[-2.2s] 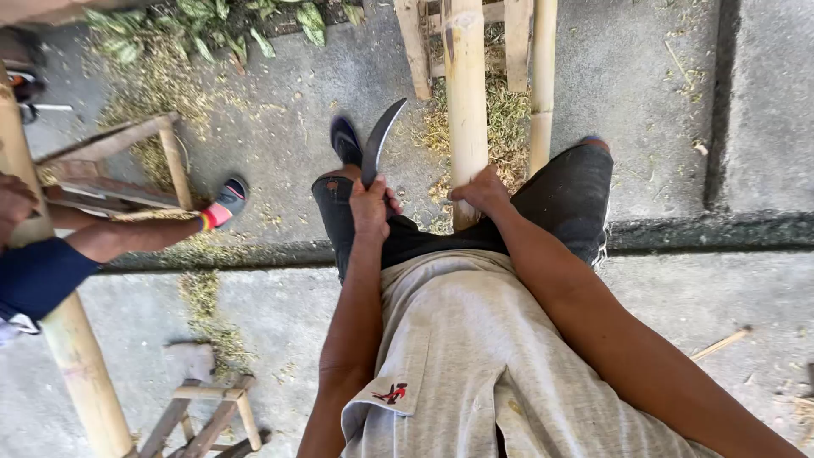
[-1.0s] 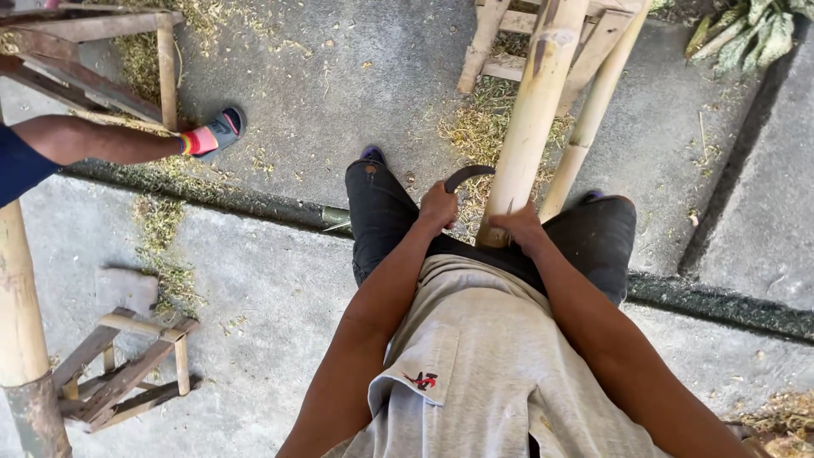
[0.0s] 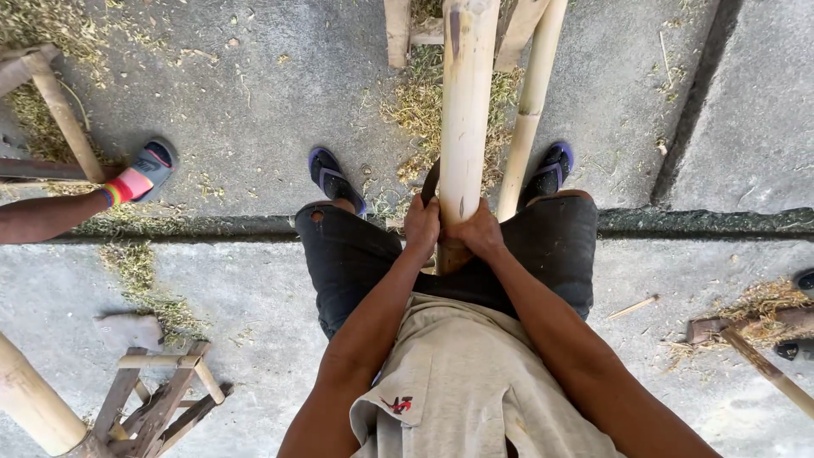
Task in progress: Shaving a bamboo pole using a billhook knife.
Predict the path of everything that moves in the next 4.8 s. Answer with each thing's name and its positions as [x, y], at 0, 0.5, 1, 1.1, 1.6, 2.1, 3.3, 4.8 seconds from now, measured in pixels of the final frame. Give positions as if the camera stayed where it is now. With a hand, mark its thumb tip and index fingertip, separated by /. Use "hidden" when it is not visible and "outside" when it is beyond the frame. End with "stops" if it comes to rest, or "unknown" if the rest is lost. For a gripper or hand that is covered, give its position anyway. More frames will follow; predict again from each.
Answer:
curved billhook knife: [430, 182] [430, 130] [431, 119] [428, 122] [433, 165] [437, 156] [385, 158] [374, 178]
thick bamboo pole: [463, 140] [463, 133] [464, 129] [463, 132] [467, 142] [469, 137] [461, 150] [481, 154]
left hand: [434, 200]/[432, 197] [435, 145]/[431, 150] [435, 136]/[437, 138] [433, 151]/[436, 152] [436, 179]/[435, 177] [438, 167]/[440, 165] [389, 196]/[386, 198] [373, 211]/[376, 213]
right hand: [443, 225]/[473, 202] [437, 179]/[467, 148] [444, 163]/[475, 131] [447, 188]/[482, 145] [444, 216]/[472, 188] [449, 208]/[473, 180] [443, 185]/[467, 160] [591, 239]/[590, 248]

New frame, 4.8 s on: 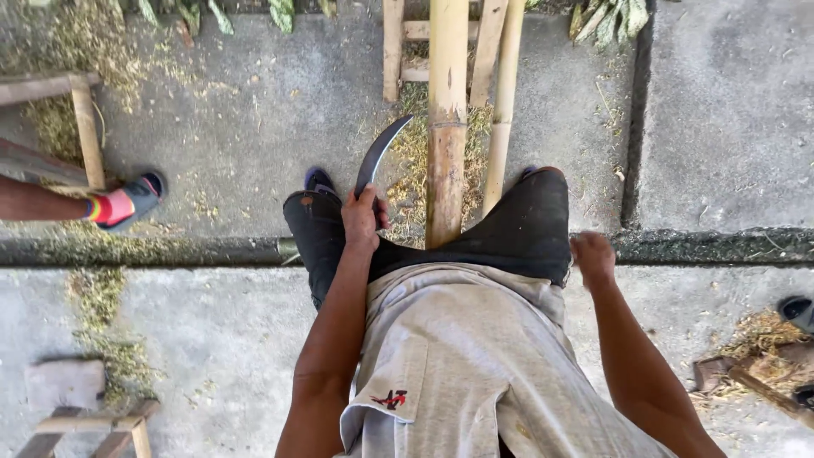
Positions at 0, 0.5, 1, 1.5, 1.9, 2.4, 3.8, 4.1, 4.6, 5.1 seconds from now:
curved billhook knife: [374, 156] [402, 172] [389, 182] [450, 167] [452, 132] [451, 97] [454, 70] [454, 89] [459, 112] [462, 110]
thick bamboo pole: [446, 123] [446, 123] [446, 123] [446, 123] [446, 123] [446, 123] [466, 98] stops
left hand: [372, 187]/[374, 193] [392, 205]/[391, 215] [378, 213]/[378, 224] [431, 186]/[426, 193] [440, 141]/[427, 143] [435, 101]/[424, 105] [435, 88]/[425, 92] [441, 104]/[431, 111] [440, 112]/[432, 115] [441, 114]/[433, 121]
right hand: [572, 240]/[573, 251] [546, 318]/[544, 315] [596, 286]/[602, 280] [548, 170]/[550, 160] [477, 130]/[478, 117] [480, 99]/[481, 95] [436, 175]/[483, 165] [435, 184]/[472, 175] stops

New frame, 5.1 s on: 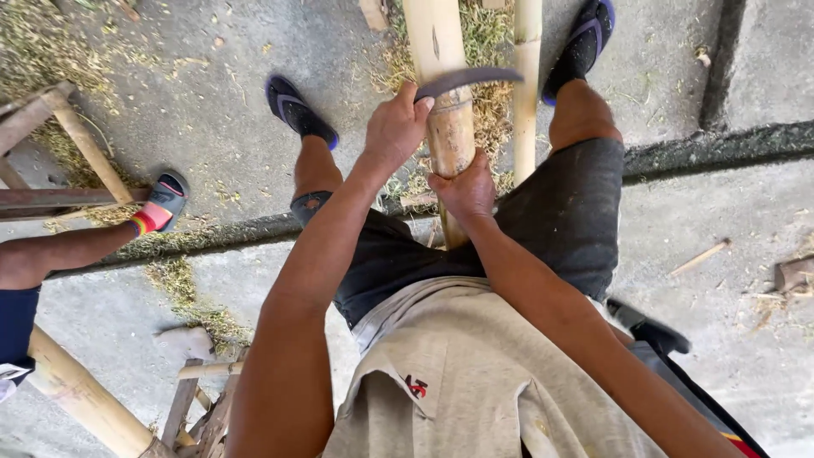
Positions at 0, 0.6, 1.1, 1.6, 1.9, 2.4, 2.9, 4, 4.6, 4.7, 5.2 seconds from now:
curved billhook knife: [455, 80] [443, 49] [461, 94] [457, 86] [445, 60] [460, 87] [370, 147] [373, 143] [357, 142] [352, 139] [341, 143]
thick bamboo pole: [449, 108] [451, 111] [449, 119] [450, 111] [447, 117] [443, 115] [424, 70] [415, 66] [416, 48] [420, 50] [403, 73]
left hand: [426, 95]/[420, 100] [427, 96]/[422, 104] [424, 102]/[418, 104] [425, 103]/[417, 106] [417, 80]/[409, 89] [424, 88]/[417, 99] [369, 181]/[371, 190] [370, 174]/[370, 183] [361, 184]/[363, 190] [355, 179]/[357, 185] [346, 180]/[349, 186]
right hand: [430, 180]/[479, 152] [433, 180]/[482, 152] [433, 180]/[482, 152] [435, 183]/[476, 157] [433, 180]/[482, 153] [435, 178]/[475, 155] [428, 160]/[477, 134] [445, 197]/[475, 165] [449, 194]/[479, 161] [450, 192]/[481, 160] [468, 158]/[476, 136]

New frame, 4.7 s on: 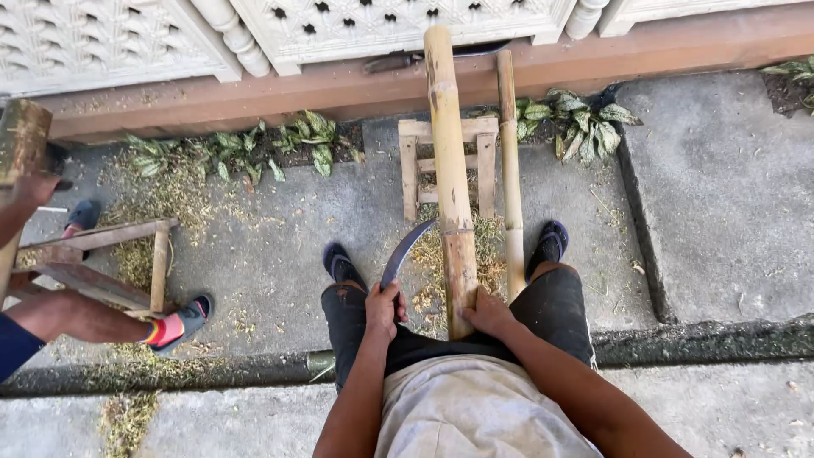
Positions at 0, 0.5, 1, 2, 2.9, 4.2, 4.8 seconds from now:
curved billhook knife: [401, 252] [391, 258] [391, 267] [440, 225] [456, 245] [458, 252] [450, 239]
thick bamboo pole: [453, 191] [442, 205] [442, 205] [445, 232] [448, 243] [449, 251] [450, 252]
left hand: [397, 278]/[396, 286] [389, 282]/[389, 290] [388, 292]/[388, 301] [424, 237]/[419, 244] [439, 249]/[434, 255] stops
right hand: [460, 309]/[480, 293] [471, 285]/[476, 275] [474, 285]/[474, 280] [437, 306]/[475, 287] stops

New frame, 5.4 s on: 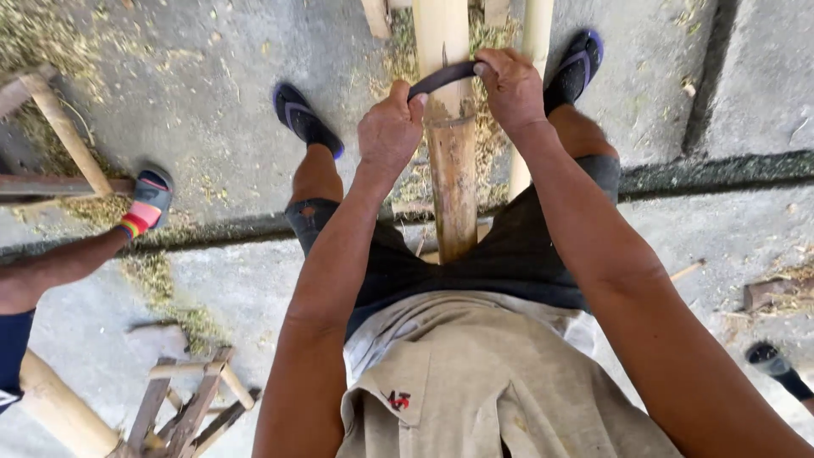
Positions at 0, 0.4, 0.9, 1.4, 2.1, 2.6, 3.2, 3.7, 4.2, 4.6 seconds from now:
curved billhook knife: [445, 76] [447, 87] [442, 83] [445, 100] [446, 108] [446, 101] [447, 108] [441, 85] [442, 112] [443, 82]
left hand: [422, 100]/[408, 104] [422, 98]/[410, 105] [424, 99]/[408, 104] [422, 121]/[410, 124] [422, 116]/[414, 118] [424, 112]/[414, 118] [424, 115]/[416, 112] [420, 109]/[411, 119] [426, 122]/[415, 125] [426, 111]/[412, 112]
right hand: [478, 70]/[476, 67] [478, 78]/[476, 70] [477, 88]/[476, 81] [481, 97]/[480, 87] [475, 94]/[482, 69] [472, 95]/[480, 68] [478, 89]/[484, 65] [471, 75]/[481, 50] [476, 94]/[486, 67] [482, 101]/[489, 69]

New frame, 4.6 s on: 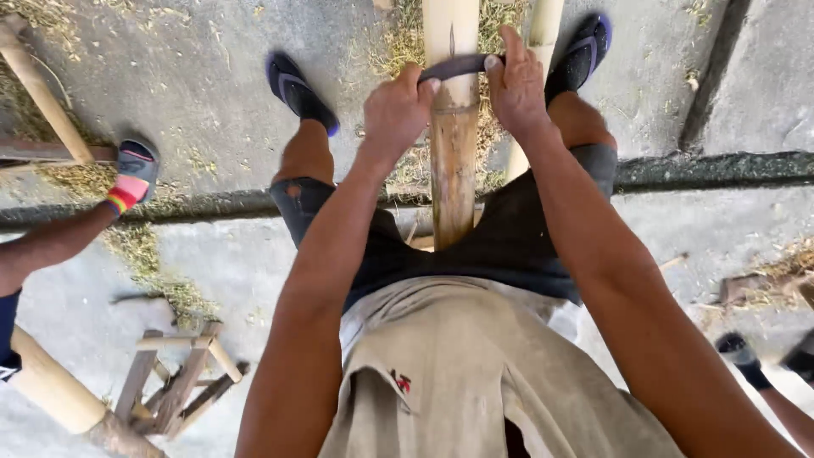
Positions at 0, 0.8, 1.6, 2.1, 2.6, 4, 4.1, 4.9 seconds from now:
curved billhook knife: [455, 66] [442, 60] [448, 92] [449, 82] [449, 96] [464, 74] [461, 84] [481, 95]
left hand: [437, 98]/[421, 97] [422, 76]/[413, 82] [423, 86]/[420, 96] [428, 87]/[419, 97] [421, 93]/[416, 103] [413, 65]/[404, 63] [422, 85]/[417, 86] [440, 104]/[438, 112]
right hand: [494, 89]/[504, 56] [480, 56]/[491, 55] [488, 80]/[496, 80] [485, 79]/[494, 80] [489, 81]/[496, 86] [600, 152]/[641, 142] [603, 148]/[640, 135] [616, 144]/[639, 129]

